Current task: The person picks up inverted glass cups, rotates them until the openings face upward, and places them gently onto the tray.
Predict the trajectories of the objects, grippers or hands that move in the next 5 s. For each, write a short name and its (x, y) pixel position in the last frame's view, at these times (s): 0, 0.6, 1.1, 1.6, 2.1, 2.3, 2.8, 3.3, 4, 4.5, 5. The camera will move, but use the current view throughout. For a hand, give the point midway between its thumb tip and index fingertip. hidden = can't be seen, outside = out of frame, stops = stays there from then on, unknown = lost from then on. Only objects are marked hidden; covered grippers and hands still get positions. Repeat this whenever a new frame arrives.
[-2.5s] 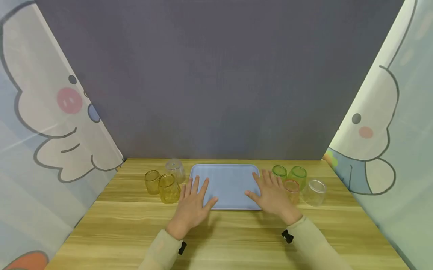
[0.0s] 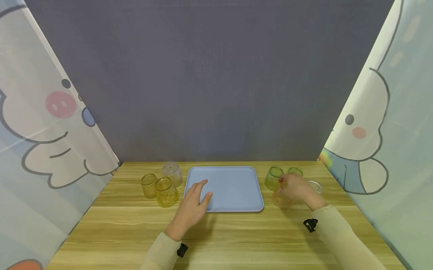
pink glass cup: (282, 195) (277, 193) (274, 190) (267, 189) (258, 187) (255, 187) (250, 188) (244, 189) (238, 191) (234, 192) (231, 193)
left hand: (208, 189) (210, 191) (210, 188) (211, 187) (213, 189) (214, 189) (216, 189) (218, 190) stops
right hand: (283, 191) (280, 191) (279, 187) (275, 184) (268, 184) (265, 184) (260, 187) (253, 187) (247, 190) (243, 191) (240, 191)

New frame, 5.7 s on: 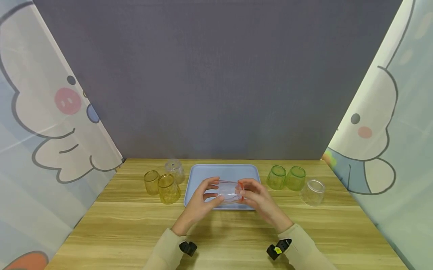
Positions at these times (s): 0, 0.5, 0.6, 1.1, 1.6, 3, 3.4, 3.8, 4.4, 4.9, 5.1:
pink glass cup: (231, 192) (229, 191) (229, 191) (228, 189) (227, 187) (219, 184) (217, 185) (216, 185) (214, 182) (210, 177) (210, 176)
left hand: (221, 190) (220, 189) (220, 189) (220, 187) (218, 185) (218, 186) (218, 187) (216, 186) (214, 184) (210, 178) (211, 176)
right hand: (240, 190) (238, 190) (237, 189) (238, 188) (242, 183) (259, 176) (264, 173) (270, 172) stops

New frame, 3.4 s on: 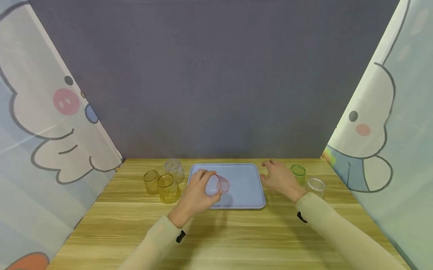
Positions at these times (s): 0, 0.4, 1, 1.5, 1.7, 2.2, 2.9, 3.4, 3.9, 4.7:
pink glass cup: (217, 184) (215, 184) (213, 182) (210, 177) (209, 175) (208, 173) (205, 171) (203, 168) (202, 164) (202, 162)
left hand: (217, 186) (216, 186) (214, 184) (210, 178) (210, 176) (210, 173) (206, 171) (205, 169) (204, 164) (203, 162)
right hand: (263, 173) (270, 171) stops

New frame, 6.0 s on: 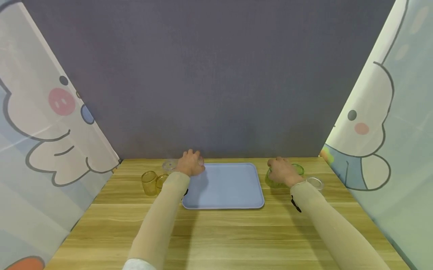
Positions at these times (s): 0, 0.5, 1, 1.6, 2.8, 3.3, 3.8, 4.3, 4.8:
green glass cup: (271, 178) (271, 178) (271, 178) (273, 178) (271, 176) (267, 175) (263, 174) (257, 174) (253, 177)
left hand: (199, 163) (200, 164) (200, 162) (200, 161) (201, 159) (202, 163) (202, 166) (202, 169) (204, 173)
right hand: (272, 170) (272, 170) (272, 170) (272, 171) (272, 171) (269, 169) (267, 168) (263, 169) (260, 173)

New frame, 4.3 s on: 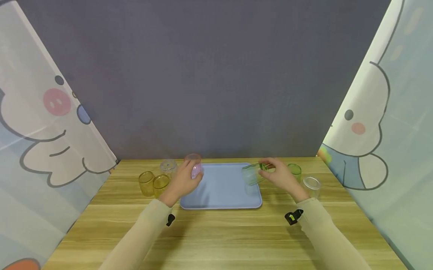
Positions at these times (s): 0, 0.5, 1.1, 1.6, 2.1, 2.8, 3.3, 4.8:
green glass cup: (254, 174) (251, 176) (246, 176) (242, 176) (237, 179) (234, 180) (231, 182) (227, 183)
left hand: (200, 169) (201, 173) (205, 174) (205, 176) (208, 177) (214, 181) stops
right hand: (260, 168) (257, 173) (255, 172) (251, 173) (246, 176) (243, 177) (239, 179) (235, 180)

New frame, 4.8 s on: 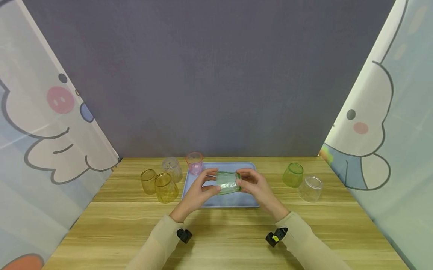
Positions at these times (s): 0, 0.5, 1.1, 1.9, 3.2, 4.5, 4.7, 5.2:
green glass cup: (229, 182) (228, 182) (228, 182) (227, 182) (221, 183) (208, 177) (207, 176) (204, 177)
left hand: (219, 180) (218, 180) (219, 180) (218, 180) (215, 182) (207, 176) stops
right hand: (237, 179) (237, 180) (237, 180) (237, 180) (249, 179) (260, 178) (262, 178) (266, 175)

